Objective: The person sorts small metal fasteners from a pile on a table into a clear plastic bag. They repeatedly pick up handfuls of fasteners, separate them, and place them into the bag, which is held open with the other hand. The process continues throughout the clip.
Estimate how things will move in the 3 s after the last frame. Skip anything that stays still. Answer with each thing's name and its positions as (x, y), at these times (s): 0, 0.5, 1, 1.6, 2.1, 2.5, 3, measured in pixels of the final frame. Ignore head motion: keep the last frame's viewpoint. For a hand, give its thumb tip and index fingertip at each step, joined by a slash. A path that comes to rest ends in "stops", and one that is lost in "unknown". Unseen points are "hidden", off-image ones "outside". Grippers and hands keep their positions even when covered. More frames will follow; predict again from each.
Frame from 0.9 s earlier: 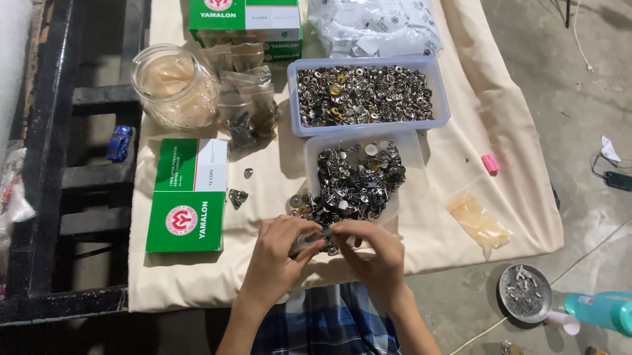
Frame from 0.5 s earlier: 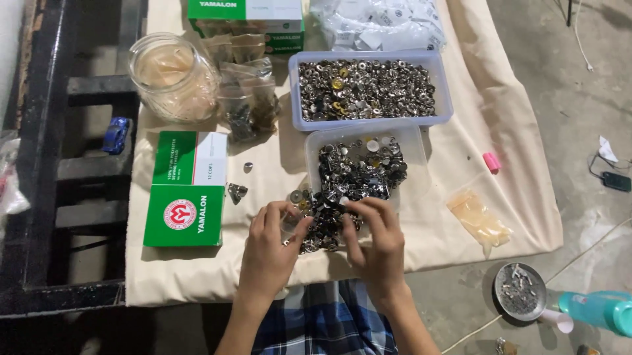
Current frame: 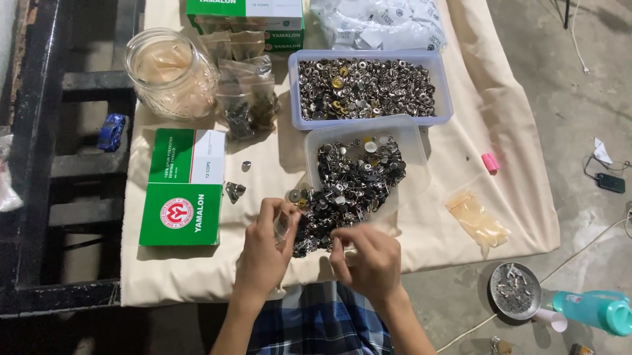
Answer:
left hand: (299, 218)/(291, 213) (296, 221)/(293, 213) (291, 218)/(297, 210) (299, 220)/(310, 214) (288, 214)/(299, 209) (302, 223)/(288, 228) (307, 226)/(315, 219)
right hand: (336, 243)/(333, 240) (338, 233)/(335, 233) (341, 234)/(348, 225) (307, 245)/(333, 210) (328, 230)/(330, 214) (311, 248)/(330, 210) (324, 235)/(330, 212)

